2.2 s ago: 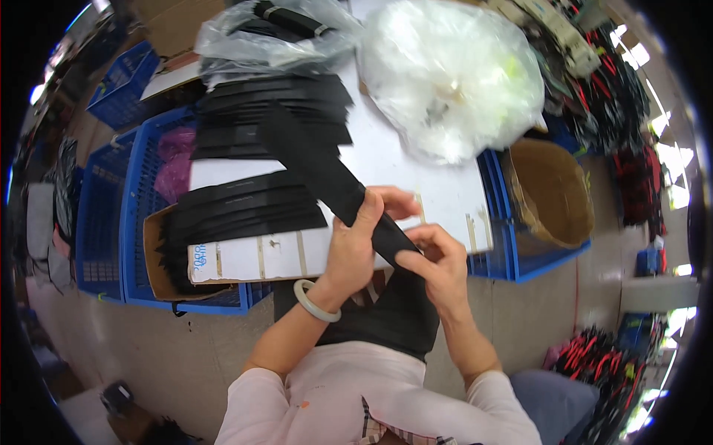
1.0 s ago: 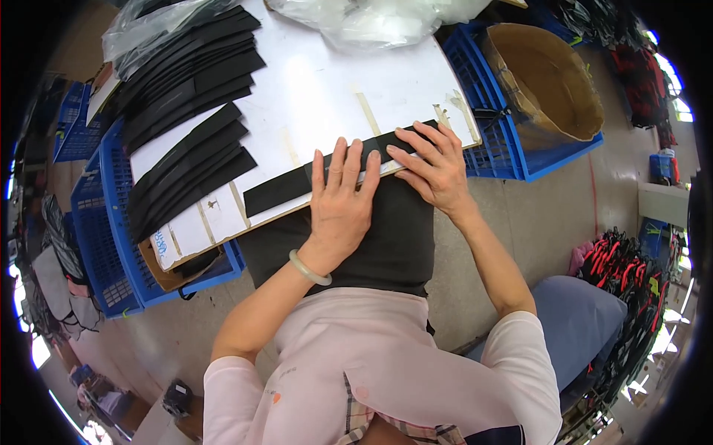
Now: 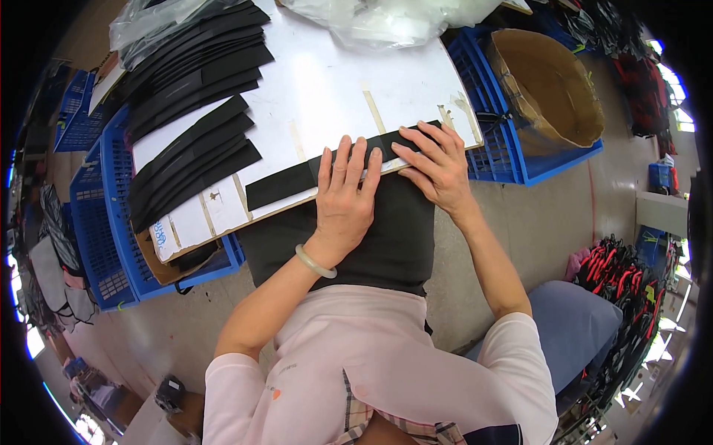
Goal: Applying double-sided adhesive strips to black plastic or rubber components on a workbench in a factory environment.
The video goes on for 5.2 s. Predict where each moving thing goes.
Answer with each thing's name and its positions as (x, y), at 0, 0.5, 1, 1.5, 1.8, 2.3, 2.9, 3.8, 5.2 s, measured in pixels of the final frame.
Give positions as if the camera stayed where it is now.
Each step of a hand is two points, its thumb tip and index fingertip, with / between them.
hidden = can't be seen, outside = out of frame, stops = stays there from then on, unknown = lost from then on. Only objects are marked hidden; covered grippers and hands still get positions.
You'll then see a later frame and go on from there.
black fabric strap: (345, 162) (344, 161) (335, 168) (345, 156) (341, 187) (322, 182) (182, 155) (167, 154) (167, 154)
black fabric strap: (192, 101) (192, 101) (192, 101) (192, 101) (192, 101) (192, 101) (182, 107) (251, 114) (250, 142)
left hand: (367, 182)/(377, 154) (366, 182)/(379, 153) (376, 186)/(385, 153) (362, 187)/(363, 156) (374, 200)/(387, 178) (362, 192)/(369, 165) (217, 166)/(208, 150) (243, 88)/(260, 80) (246, 108)/(266, 136)
right hand: (404, 171)/(398, 148) (405, 170)/(399, 147) (410, 165)/(406, 145) (347, 162)/(343, 149) (421, 133)/(412, 125) (391, 123)/(383, 114) (213, 90)/(204, 76) (320, 146)/(326, 155) (364, 23)/(365, 27)

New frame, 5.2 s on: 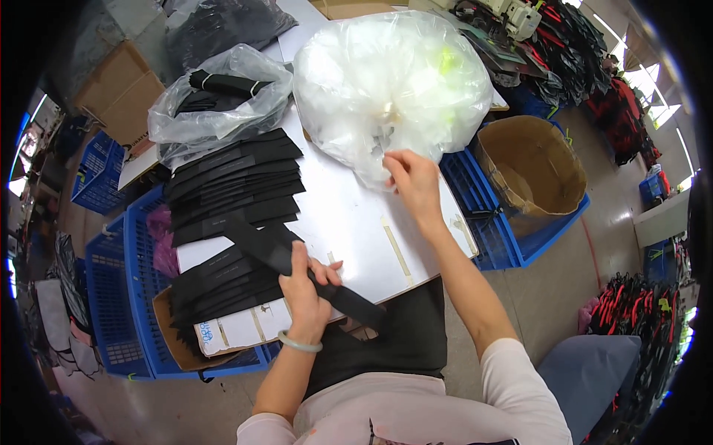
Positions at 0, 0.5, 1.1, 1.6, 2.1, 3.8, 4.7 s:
black fabric strap: (303, 270) (303, 272) (318, 263) (309, 269) (299, 273) (316, 275) (304, 267)
small white strip: hidden (374, 165) (359, 259) (360, 267) (350, 288) (341, 286) hidden
left hand: (298, 242)/(315, 266) (328, 255)/(334, 262) (368, 267)/(364, 245) (356, 273)/(350, 248) (355, 305)/(354, 277) (269, 238)/(303, 253) (337, 268)/(364, 246)
right hand: (384, 166)/(383, 167) (396, 184)/(398, 178) (382, 283)/(384, 265) (371, 281)/(373, 260) (367, 308)/(357, 316) (347, 299)/(344, 287) (370, 285)/(374, 274)

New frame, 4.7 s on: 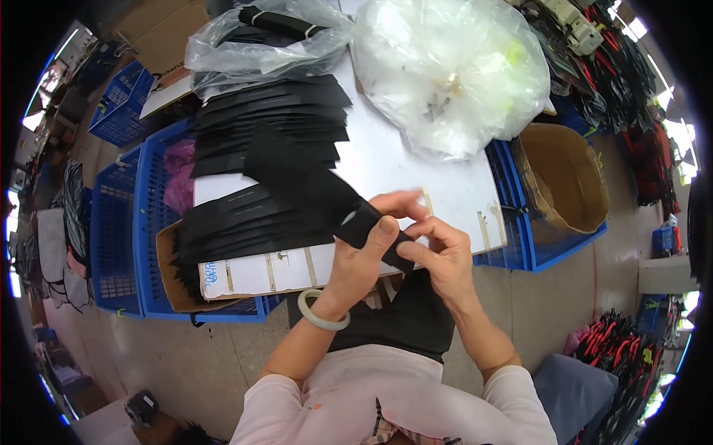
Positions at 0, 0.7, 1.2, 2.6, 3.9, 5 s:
black fabric strap: (343, 211) (404, 244) (406, 244) (402, 246) (398, 248) (247, 203)
left hand: (384, 217)/(412, 200) (399, 280)/(419, 249) (411, 275)/(422, 248) (411, 272)/(431, 245) (427, 274)/(437, 245) (256, 232)/(266, 210)
right hand: (403, 246)/(410, 235) (438, 262)/(439, 242) (441, 259)/(441, 242) (442, 257)/(445, 240) (350, 256)/(356, 248) (337, 152)/(336, 148)

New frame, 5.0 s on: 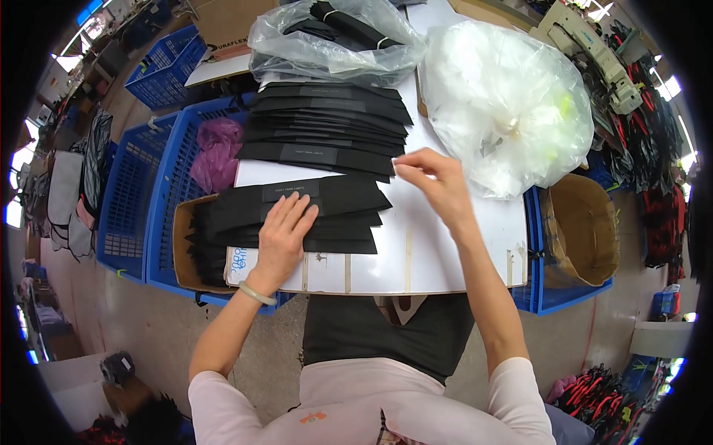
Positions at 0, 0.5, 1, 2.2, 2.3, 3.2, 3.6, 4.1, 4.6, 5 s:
black fabric strap: (295, 197) (369, 218) (432, 262) (432, 267) (434, 267) (426, 267) (429, 270) (428, 271) (292, 194) (284, 194)
left hand: (298, 227)/(314, 209) (364, 234)/(376, 219) (432, 285)/(453, 271) (437, 287)/(454, 274) (436, 288)/(453, 275) (442, 296)/(455, 278) (449, 300)/(460, 283) (450, 299)/(462, 280) (310, 231)/(318, 215) (305, 198)/(299, 175)
right hand: (401, 171)/(399, 166) (510, 197)/(507, 188) (484, 282)/(488, 273) (498, 280)/(502, 271) (527, 280)/(531, 272) (414, 266)/(416, 253) (399, 267)/(403, 258) (404, 266)/(405, 255) (346, 160)/(349, 148) (350, 150)/(357, 153)

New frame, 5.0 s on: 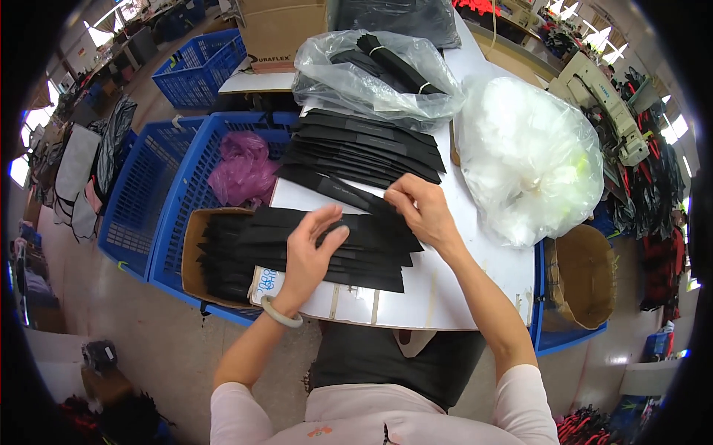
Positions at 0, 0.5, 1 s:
black fabric strap: (348, 195) (348, 201) (387, 241)
left hand: (343, 232)/(338, 208) (320, 244)/(317, 231) (397, 231)/(407, 224)
right hand: (391, 192)/(397, 194) (359, 223)/(368, 215) (419, 280)/(428, 283)

